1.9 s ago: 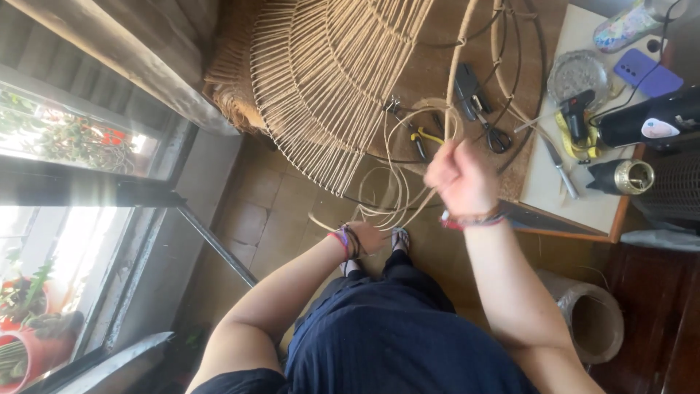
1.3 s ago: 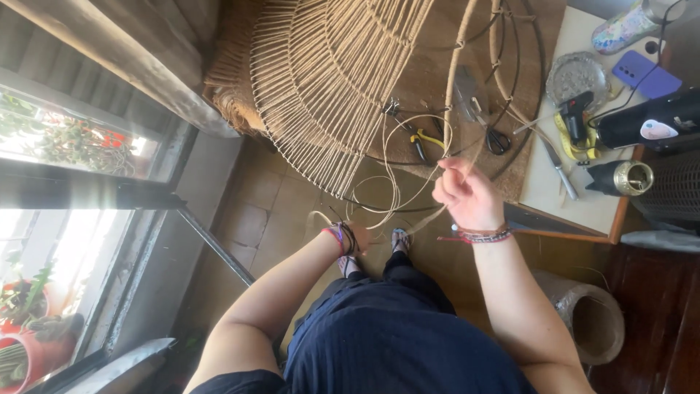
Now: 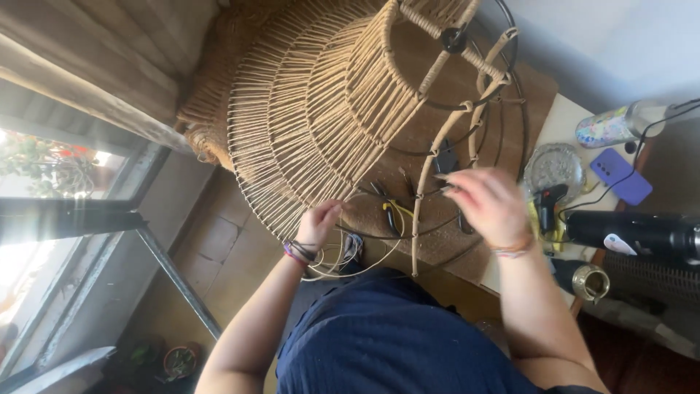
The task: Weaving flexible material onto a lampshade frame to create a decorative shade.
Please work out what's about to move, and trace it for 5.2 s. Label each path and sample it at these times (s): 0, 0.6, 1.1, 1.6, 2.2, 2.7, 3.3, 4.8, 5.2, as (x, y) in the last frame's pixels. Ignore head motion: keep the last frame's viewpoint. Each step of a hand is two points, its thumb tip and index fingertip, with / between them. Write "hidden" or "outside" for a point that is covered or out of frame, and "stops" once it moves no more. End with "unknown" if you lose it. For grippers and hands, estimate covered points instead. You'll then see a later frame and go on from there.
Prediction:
tan weaving cord: (348, 254) (342, 242) (327, 265) (362, 267) (354, 244) (362, 270) (367, 280) (358, 298) (353, 305)
black binder clip: (443, 181) (459, 145) (465, 161) stops
left hand: (338, 208)/(344, 206) (321, 235)/(329, 213) (369, 230)/(366, 204) (387, 210)/(388, 199) (405, 179)/(397, 159) (366, 248)/(361, 253) (358, 257)/(366, 260) (369, 271)/(372, 279) (367, 268)/(370, 278)
right hand: (445, 188)/(443, 179) (460, 161)/(463, 135) (365, 202)/(367, 212) (414, 136)/(406, 160) (391, 179)/(390, 163) (432, 170)/(416, 175) (368, 307)/(370, 311) (376, 320)/(377, 322) (380, 321)/(376, 323)

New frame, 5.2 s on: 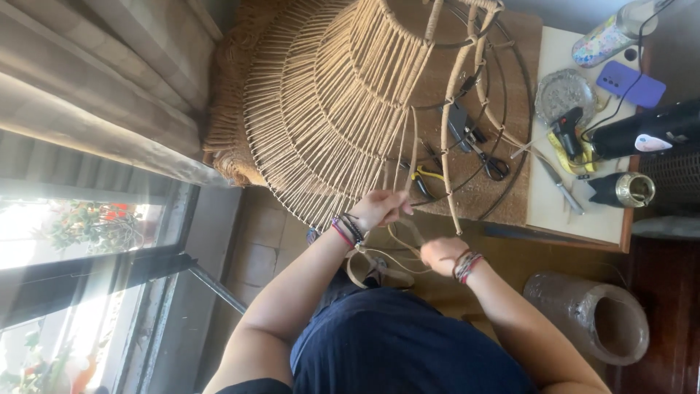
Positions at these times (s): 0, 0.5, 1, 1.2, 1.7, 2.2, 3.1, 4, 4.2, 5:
tan weaving cord: (396, 239) (398, 233) (407, 235) (400, 235) (398, 228) (404, 232) (395, 231) (407, 249) (412, 235) (412, 222)
left hand: (400, 198)/(406, 208) (408, 213)/(401, 205) (405, 220)/(396, 205) (401, 195)/(405, 206) (401, 204)/(394, 207) (398, 213)/(385, 204) (395, 211)/(386, 201) (361, 218)/(369, 204) (365, 207)/(377, 185) (421, 172)/(415, 165)
right hand: (425, 248)/(421, 253) (425, 213)/(415, 209) (437, 177)/(415, 175) (421, 245)/(421, 254) (429, 227)/(422, 227) (440, 199)/(416, 190) (433, 203)/(415, 192) (455, 285)/(458, 283) (434, 239)/(441, 232) (409, 147)/(408, 151)

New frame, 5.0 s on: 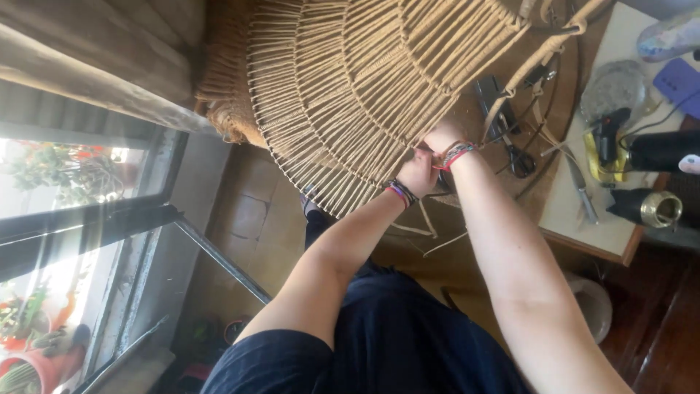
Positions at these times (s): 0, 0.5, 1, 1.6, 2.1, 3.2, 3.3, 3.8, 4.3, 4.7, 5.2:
tan weaving cord: (421, 219) (427, 207) (391, 237) (390, 256) (392, 242) (445, 246) (451, 249) (446, 233) (434, 204) (435, 199) (445, 196)
left hand: (439, 165)/(434, 156) (406, 146)/(422, 147) (384, 204)/(395, 216) (385, 216)/(389, 238) (389, 226)/(384, 233) (367, 212)/(372, 216) (365, 213)/(371, 217) (375, 206)/(373, 199) (371, 193)/(372, 191) (365, 192)/(370, 192) (389, 202)/(383, 195)
right hand: (431, 135)/(428, 138) (425, 216)/(421, 222) (401, 253)/(404, 264) (406, 262)/(408, 270) (421, 244)/(419, 252) (437, 235)/(432, 224) (395, 226)/(389, 221) (414, 190)/(419, 190) (418, 179)/(429, 168) (389, 192)/(388, 190) (374, 193)/(377, 197)

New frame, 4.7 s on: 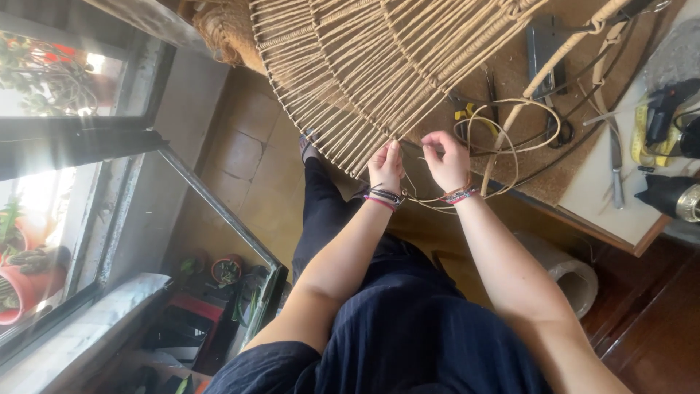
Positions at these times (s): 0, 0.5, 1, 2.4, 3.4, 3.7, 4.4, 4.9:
tan weaving cord: (476, 159) (482, 158) (489, 158) (441, 193) (468, 201) (458, 196) (436, 180) (427, 194)
left hand: (393, 142)/(399, 143) (411, 158)/(406, 150) (401, 157)/(412, 151) (394, 188)/(397, 209) (374, 188)/(377, 189) (371, 188)/(376, 188) (363, 181)/(364, 189) (369, 199)/(381, 191)
right hand: (424, 145)/(423, 142) (404, 144)/(406, 150) (453, 173)/(446, 174) (415, 248)/(416, 255) (480, 230)/(479, 221) (476, 208)/(483, 195) (373, 184)/(372, 188) (398, 230)/(394, 233)

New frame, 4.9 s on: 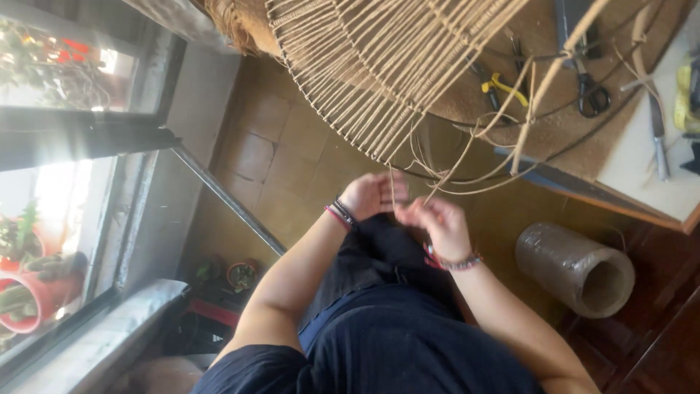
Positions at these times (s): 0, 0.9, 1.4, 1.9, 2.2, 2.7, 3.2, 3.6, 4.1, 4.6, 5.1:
tan weaving cord: (443, 170) (440, 180) (475, 179) (446, 166) (432, 155) (433, 162) (435, 168) (438, 166) (485, 173) (509, 153) (490, 143)
left hand: (381, 181)/(393, 174) (376, 191)/(378, 211) (373, 188)/(373, 204) (390, 158)/(394, 143) (390, 150)/(392, 136) (395, 150)/(393, 139) (354, 171)/(351, 176) (404, 151)/(406, 161) (438, 115)/(441, 133) (421, 126)/(429, 126) (440, 92)/(457, 108)
right hand: (416, 204)/(411, 208) (384, 238)/(381, 235) (574, 167)/(569, 162) (464, 138)/(479, 151) (447, 112)/(461, 124) (417, 107)/(414, 111) (415, 112)/(416, 114) (433, 115)/(430, 119) (503, 198)/(502, 197) (568, 144)/(582, 147) (503, 34)/(494, 44)

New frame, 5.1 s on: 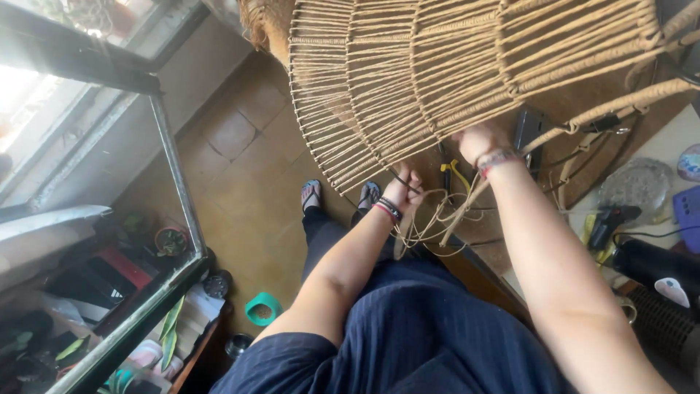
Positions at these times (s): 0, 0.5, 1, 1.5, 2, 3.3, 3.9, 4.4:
tan weaving cord: (432, 219) (444, 215) (452, 233) (481, 221) (468, 211) (440, 235) (467, 220) (473, 265)
black binder clip: (605, 123) (605, 123) (605, 123) (605, 123) (611, 126) (463, 158) stops
partly woven wire lampshade: (476, 82) (476, 82) (476, 82) (476, 82) (476, 82) (457, 106) (449, 110) (449, 134)
left hand: (404, 161)/(413, 179) (432, 187)/(436, 196) (449, 160)/(464, 174) (454, 156)/(463, 164) (442, 156)/(451, 171) (436, 177)/(438, 191) (425, 224)/(421, 235) (428, 236)/(416, 257)
right hand: (465, 135)/(458, 140) (439, 142)/(446, 143) (482, 182)/(477, 183) (541, 193)/(543, 185) (631, 137)/(641, 109) (452, 167)/(470, 153) (467, 246)/(482, 247) (486, 290)/(481, 286)

